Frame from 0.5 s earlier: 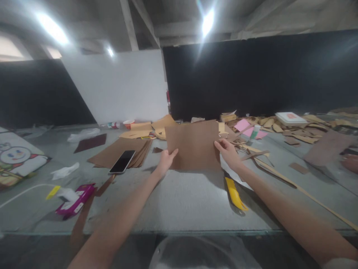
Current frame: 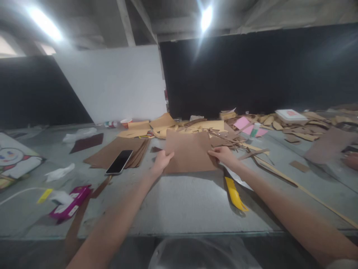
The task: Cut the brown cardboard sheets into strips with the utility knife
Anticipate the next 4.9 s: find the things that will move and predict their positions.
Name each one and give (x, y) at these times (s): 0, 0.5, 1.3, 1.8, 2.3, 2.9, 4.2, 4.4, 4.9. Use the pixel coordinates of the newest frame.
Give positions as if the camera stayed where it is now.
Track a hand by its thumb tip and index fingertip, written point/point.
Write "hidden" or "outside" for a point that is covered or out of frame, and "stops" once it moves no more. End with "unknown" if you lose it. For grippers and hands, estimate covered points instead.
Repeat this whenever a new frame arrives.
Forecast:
stack of brown cardboard sheets: (189, 152) (188, 165) stops
yellow utility knife: (234, 194) (234, 194) (234, 194) (233, 184) (211, 155) (205, 154) (204, 153) (205, 154) (206, 156)
right hand: (205, 151)/(212, 158) (206, 163)/(208, 156) (208, 165)/(210, 156) (241, 202)/(233, 184) (217, 164)/(210, 151) (209, 160)/(207, 148) (208, 158)/(205, 147) (208, 157)/(205, 147) (209, 163)/(206, 150)

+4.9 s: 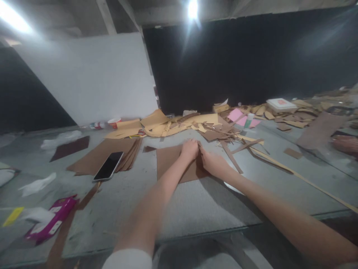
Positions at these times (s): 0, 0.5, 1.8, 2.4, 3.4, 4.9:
yellow utility knife: (201, 152) (207, 162) (246, 169) hidden (242, 153) hidden
right hand: (205, 158)/(201, 145) (212, 173)/(207, 159) (253, 183)/(244, 163) (200, 142)/(203, 144) (200, 148)/(203, 150) unknown

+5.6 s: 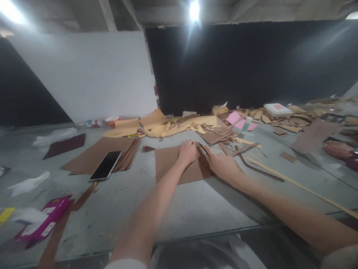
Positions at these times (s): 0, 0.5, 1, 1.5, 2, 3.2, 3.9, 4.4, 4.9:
yellow utility knife: (205, 152) (201, 152) (199, 151) (200, 151) (199, 151) (205, 161) (212, 175) (222, 198) (236, 166)
right hand: (208, 157)/(206, 146) (204, 159)/(202, 147) (203, 155)/(201, 144) (203, 155)/(201, 144) (202, 153)/(200, 144) (208, 168)/(204, 157) (218, 187)/(211, 170) (231, 217)/(219, 190) (238, 172)/(234, 161)

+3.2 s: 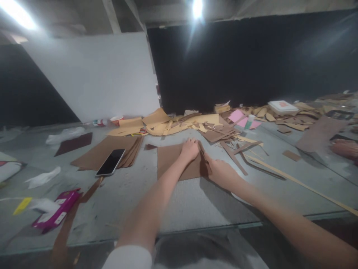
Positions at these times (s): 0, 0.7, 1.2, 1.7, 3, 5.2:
yellow utility knife: (205, 159) (212, 173) (221, 195) (237, 164) (236, 155) hidden
right hand: (208, 165)/(205, 155) (218, 184)/(211, 167) (230, 213)/(219, 187) (238, 170)/(235, 159) (201, 147)/(205, 153) unknown

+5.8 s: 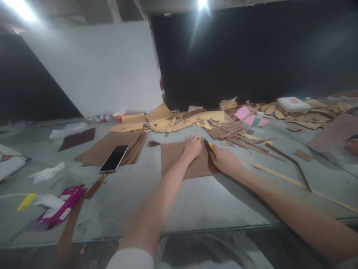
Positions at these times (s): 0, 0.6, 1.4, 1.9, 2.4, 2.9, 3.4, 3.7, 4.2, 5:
yellow utility knife: (211, 148) (207, 148) (205, 148) (206, 149) (206, 149) (208, 152) (211, 158) (215, 165) (224, 182) (232, 173)
right hand: (212, 153)/(213, 152) (209, 152)/(207, 141) (210, 152)/(206, 140) (210, 154)/(206, 140) (209, 157)/(207, 142) (214, 164)/(209, 149) (216, 166)/(212, 154) (221, 175)/(214, 161) (230, 196)/(221, 175) (234, 183)/(227, 170)

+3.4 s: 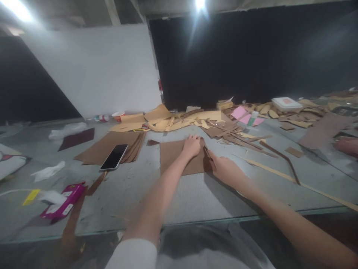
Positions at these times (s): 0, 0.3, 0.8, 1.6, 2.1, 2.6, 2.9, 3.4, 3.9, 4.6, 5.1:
yellow utility knife: (208, 155) (212, 162) (220, 178) (228, 169) (226, 173) stops
right hand: (213, 163)/(209, 152) (217, 171)/(211, 158) (225, 190)/(218, 171) (230, 179)/(224, 167) (201, 139)/(205, 142) (203, 139)/(203, 140) (201, 140)/(207, 145) (202, 150)/(210, 150) (202, 144)/(209, 149) (204, 145)/(208, 151) (204, 145)/(205, 149)

